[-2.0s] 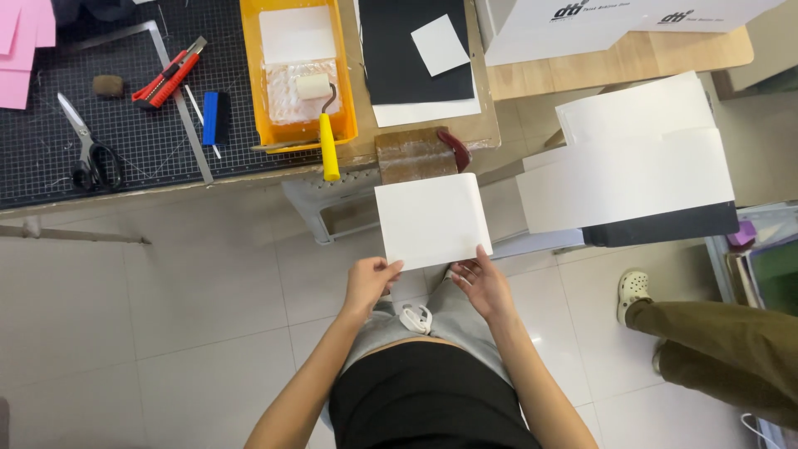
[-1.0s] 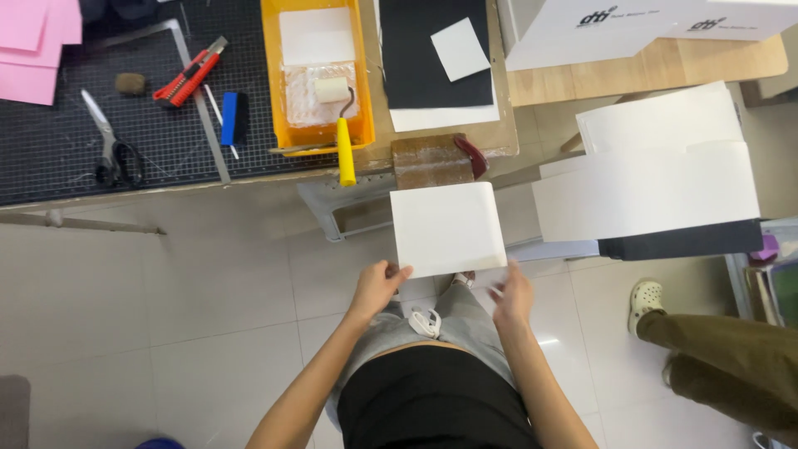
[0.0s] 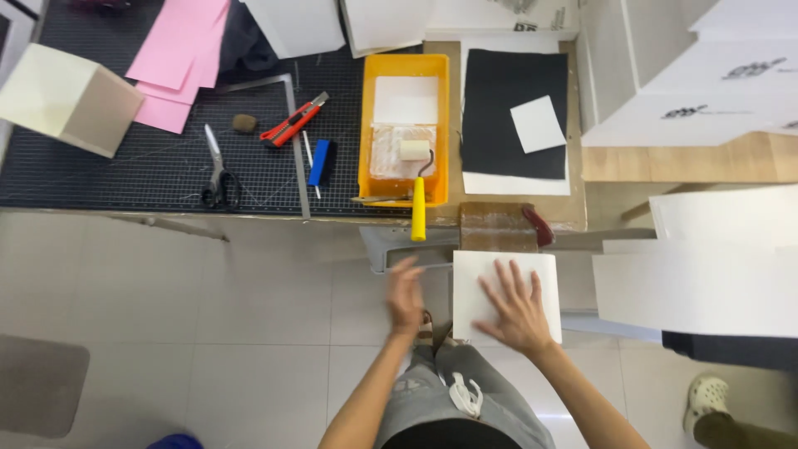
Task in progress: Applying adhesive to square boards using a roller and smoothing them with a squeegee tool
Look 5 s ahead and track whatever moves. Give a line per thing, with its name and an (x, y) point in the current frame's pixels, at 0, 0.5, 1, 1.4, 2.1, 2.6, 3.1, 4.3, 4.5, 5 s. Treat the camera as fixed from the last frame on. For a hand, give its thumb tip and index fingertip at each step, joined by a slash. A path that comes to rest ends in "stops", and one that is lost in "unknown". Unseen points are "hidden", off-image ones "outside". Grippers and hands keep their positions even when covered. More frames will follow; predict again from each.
blue squeegee: (320, 163) (325, 158) (510, 292) (503, 311) (454, 310) (454, 266) (459, 276) (473, 265) (497, 265) (492, 270)
left hand: (413, 276)/(423, 271) (332, 178)/(308, 166) (502, 315)/(490, 303) (464, 296)/(458, 294) (468, 302)/(459, 293) (466, 297)/(461, 295) (462, 290)/(442, 273) (471, 296)/(475, 263) (466, 296)/(470, 273) (464, 294)/(466, 270)
right hand: (473, 321)/(476, 278) (471, 330)/(473, 281) (509, 290)/(516, 275) (501, 320)/(501, 299) (463, 315)/(451, 304) (456, 270)/(444, 256) (465, 281)/(453, 264) (464, 284)/(478, 251) (499, 271)/(509, 262) (498, 282)/(494, 266)

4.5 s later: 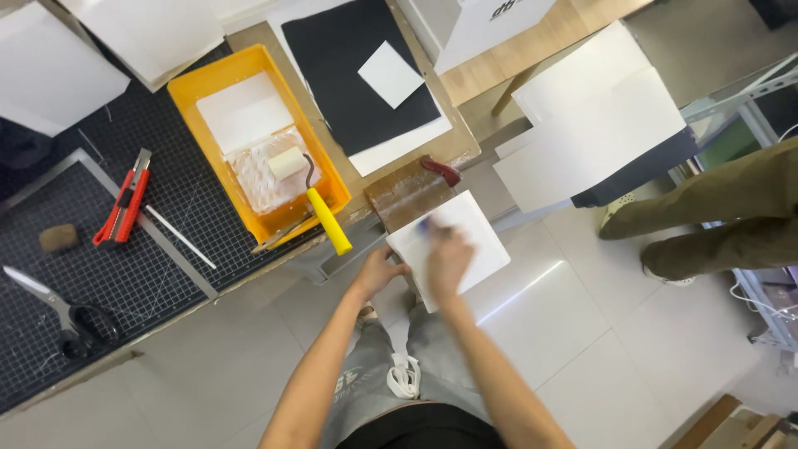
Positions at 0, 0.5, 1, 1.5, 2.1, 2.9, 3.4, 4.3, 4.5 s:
blue squeegee: (429, 228) (427, 235) (465, 259) (423, 285) (405, 269) (430, 270) (456, 210) (449, 265) (503, 264)
right hand: (434, 232)/(437, 219) (438, 242)/(427, 229) (471, 268)/(466, 253) (425, 285)/(410, 272) (411, 271)/(396, 260) (435, 276)/(421, 261) (459, 218)/(463, 203) (450, 275)/(450, 261) (499, 270)/(514, 252)

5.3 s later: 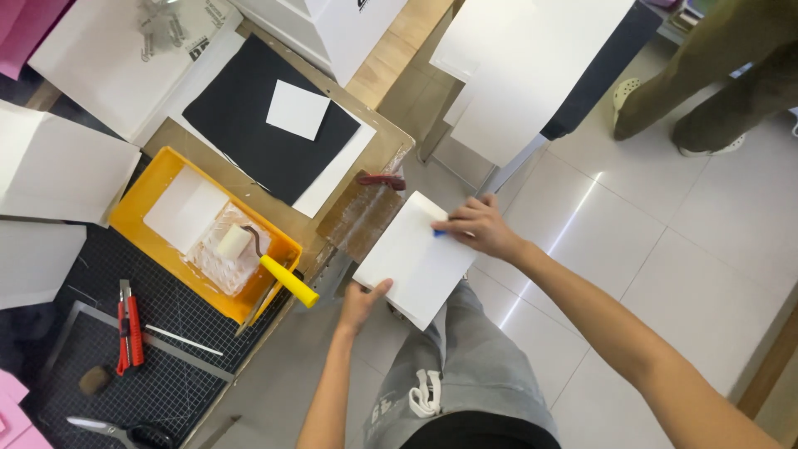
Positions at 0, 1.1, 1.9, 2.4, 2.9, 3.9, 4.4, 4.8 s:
blue squeegee: (443, 231) (386, 234) (389, 291) (360, 278) (375, 264) (426, 279) (448, 264) (450, 228)
left hand: (396, 283)/(376, 271) (391, 288)/(378, 267) (392, 272)/(389, 262) (386, 272)/(381, 262) (401, 278)/(386, 255) (393, 279)/(384, 261) (392, 279)/(383, 263) (386, 284)/(373, 266)
right hand: (448, 231)/(433, 227) (392, 237)/(369, 237) (397, 292)/(382, 294) (365, 275)/(350, 273) (380, 273)/(364, 254) (430, 293)/(424, 271) (449, 278)/(449, 263) (453, 229)/(442, 223)

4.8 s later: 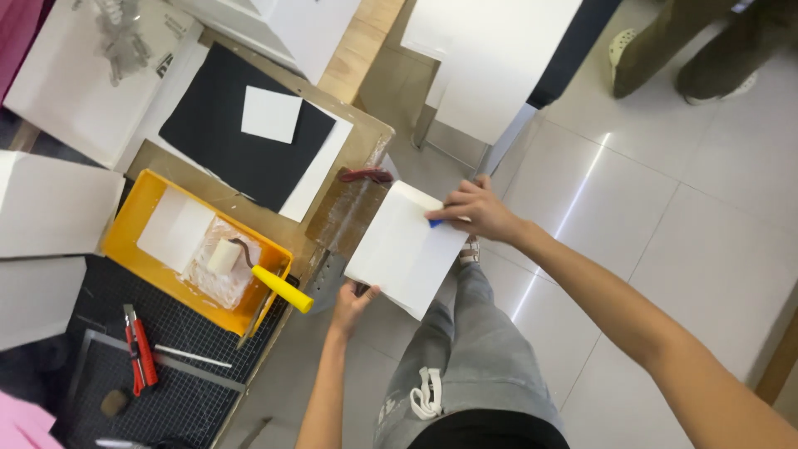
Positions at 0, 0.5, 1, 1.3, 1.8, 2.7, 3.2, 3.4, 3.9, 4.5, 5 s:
white paper-covered cardboard box: (408, 249) (409, 246) (410, 243) (414, 243) (425, 235) (436, 212) (424, 228) (415, 238) (414, 247) (420, 243) (416, 249)
blue squeegee: (438, 221) (402, 194) (471, 273) (483, 252) (527, 221) (502, 194) (506, 208) (527, 203) (487, 168) (397, 232) (394, 235)
left hand: (382, 284)/(369, 266) (382, 280)/(371, 260) (416, 251)/(382, 233) (421, 255)/(395, 235) (383, 290)/(365, 273) (396, 260)/(363, 241) (413, 240)/(367, 233) (440, 208)/(399, 196) (441, 210)/(436, 206) (358, 262)/(376, 263) (411, 291)/(427, 303)
right hand: (442, 221)/(428, 217) (406, 195)/(388, 191) (451, 260)/(449, 271) (462, 229)/(464, 244) (495, 227)/(471, 214) (467, 173)/(473, 175) (478, 187)/(480, 206) (515, 183)/(493, 204) (489, 136)/(463, 161) (391, 249)/(375, 224) (387, 248)/(371, 222)

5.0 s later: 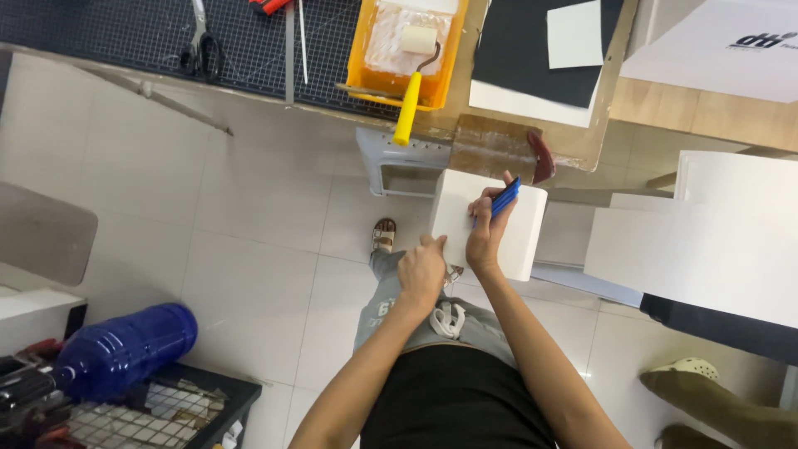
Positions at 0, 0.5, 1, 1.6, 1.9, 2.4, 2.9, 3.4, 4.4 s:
white paper-covered cardboard box: (489, 226) (483, 223) (480, 220) (478, 217) (478, 217) (479, 215) (484, 226) (476, 214) (488, 227)
blue squeegee: (501, 200) (467, 219) (444, 184) (517, 238) (490, 241) (490, 243) (484, 184) (526, 195) (441, 179)
left hand: (442, 233)/(430, 251) (454, 253)/(430, 206) (454, 252)/(431, 207) (446, 252)/(428, 208) (444, 252)/(426, 207) (450, 252)/(431, 206) (478, 209)/(438, 188) (464, 168)/(444, 183) (474, 167)/(465, 201)
right hand: (487, 197)/(507, 173) (467, 232)/(473, 201) (456, 187)/(441, 171) (511, 245)/(531, 232) (489, 251)/(496, 244) (484, 253)/(496, 238) (483, 192)/(488, 176) (522, 209)/(545, 188) (445, 186)/(440, 180)

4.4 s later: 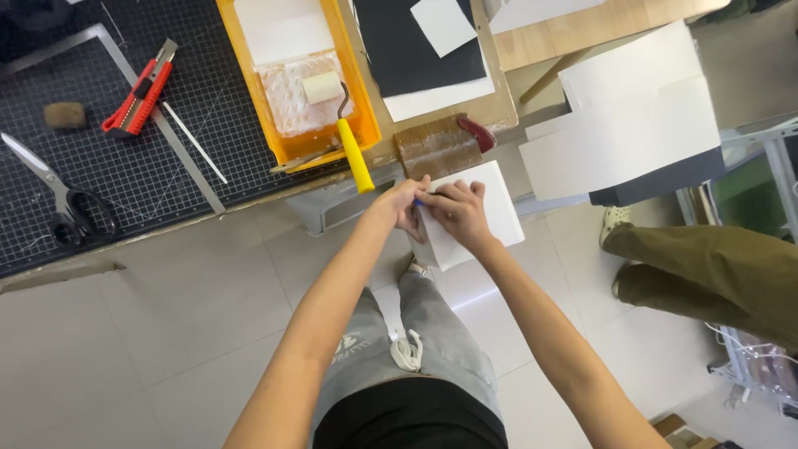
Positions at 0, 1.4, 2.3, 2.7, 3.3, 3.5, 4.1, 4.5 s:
blue squeegee: (420, 201) (445, 185) (507, 186) (521, 226) (488, 243) (477, 247) (536, 215) hidden
left hand: (430, 172)/(434, 203) (455, 211)/(407, 199) (422, 173)/(447, 183) (444, 193)/(445, 193) (439, 193)/(438, 192) (436, 195)/(428, 194) (486, 228)/(503, 205) (474, 208)/(493, 171)
right hand: (428, 204)/(420, 202) (440, 190)/(429, 183) (502, 195)/(518, 167) (513, 230)/(535, 211) (480, 246)/(493, 233) (465, 254)/(484, 239) (529, 218)/(522, 213) (527, 196)/(512, 195)

